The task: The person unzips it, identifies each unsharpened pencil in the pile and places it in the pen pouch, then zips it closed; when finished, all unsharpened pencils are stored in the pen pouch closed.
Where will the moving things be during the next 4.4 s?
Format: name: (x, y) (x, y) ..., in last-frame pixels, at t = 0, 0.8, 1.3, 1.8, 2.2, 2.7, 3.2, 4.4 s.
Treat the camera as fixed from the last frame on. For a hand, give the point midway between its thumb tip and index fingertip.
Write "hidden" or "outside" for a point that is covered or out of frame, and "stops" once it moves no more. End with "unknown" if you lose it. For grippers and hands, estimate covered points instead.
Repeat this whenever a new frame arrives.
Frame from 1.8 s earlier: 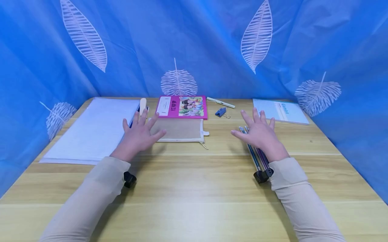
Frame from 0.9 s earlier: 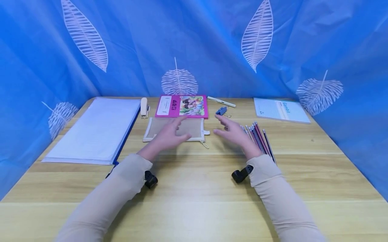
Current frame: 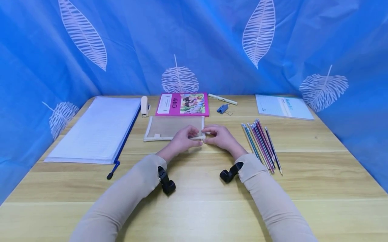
left hand: (201, 138) (200, 135) (198, 130) (189, 132) (172, 133) (144, 134) (134, 136) (162, 134)

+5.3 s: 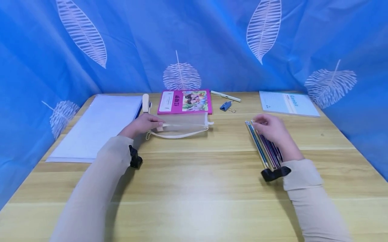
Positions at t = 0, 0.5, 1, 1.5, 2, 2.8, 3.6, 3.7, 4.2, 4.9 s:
beige mesh pen pouch: (180, 124) (180, 125) (180, 125) (181, 126) (183, 127) (182, 128) (188, 128) stops
black striped pencil: hidden hidden (270, 142) (271, 136) (249, 124) (206, 126) (192, 131) (192, 131) (187, 134) (185, 134)
left hand: (162, 123) (161, 123) (162, 123) (161, 125) (165, 126) (164, 127) (170, 127) (171, 127) (170, 128) (168, 129)
right hand: (253, 122) (268, 134) (265, 134) (267, 127) (252, 118) (209, 126) (190, 133) (191, 132) (204, 133) (260, 136)

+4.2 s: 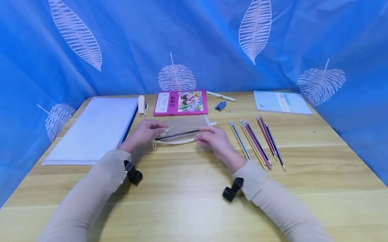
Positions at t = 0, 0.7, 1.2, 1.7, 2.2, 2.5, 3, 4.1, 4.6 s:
red striped pencil: (258, 145) (258, 145) (258, 145) (257, 145) (257, 143) (257, 142) (257, 141) (207, 130) (190, 133)
right hand: (199, 133) (253, 135) (256, 143) (254, 141) (256, 141) (257, 141) (256, 139) (203, 131) (186, 135)

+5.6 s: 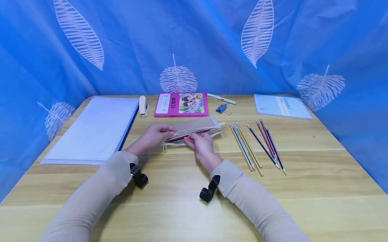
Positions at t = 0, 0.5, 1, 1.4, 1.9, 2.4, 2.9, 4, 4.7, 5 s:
yellow pencil: (249, 145) (249, 145) (249, 145) (249, 145) (251, 145) (253, 146) (251, 138) (208, 135) (199, 134) (192, 137)
right hand: (190, 133) (190, 136) (224, 131) (247, 138) (250, 142) (251, 141) (252, 136) (211, 133) (200, 133) (193, 136)

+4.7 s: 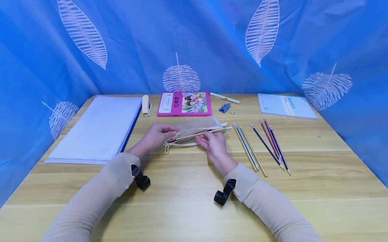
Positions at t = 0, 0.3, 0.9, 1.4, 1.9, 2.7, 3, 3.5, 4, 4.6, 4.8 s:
yellow pencil: (202, 134) (196, 137) (196, 136) (193, 135) (192, 135) hidden hidden hidden hidden hidden hidden
yellow pencil: (253, 152) (253, 152) (253, 152) (253, 152) (253, 152) (257, 153) (258, 153) (256, 139) (236, 133) (208, 139) (203, 139)
right hand: (203, 133) (196, 136) (194, 135) (193, 134) (210, 140) (252, 145) (253, 145) (257, 129) (239, 131) (214, 137) (208, 137)

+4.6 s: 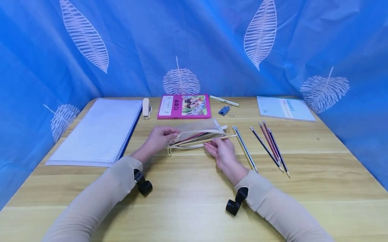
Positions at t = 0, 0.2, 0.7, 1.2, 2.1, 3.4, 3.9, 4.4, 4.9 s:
yellow pencil: (207, 141) (203, 141) (198, 139) (196, 140) (196, 140) (196, 140) (196, 140) hidden hidden
yellow pencil: (244, 149) (244, 149) (244, 149) (244, 149) (244, 150) (249, 142) (239, 137) (212, 139) (202, 140)
teal striped pencil: (246, 149) (246, 149) (246, 149) (246, 149) (246, 149) (261, 155) stops
right hand: (214, 138) (207, 139) (201, 138) (208, 142) (240, 142) (250, 136) (241, 138) (217, 140) (204, 141)

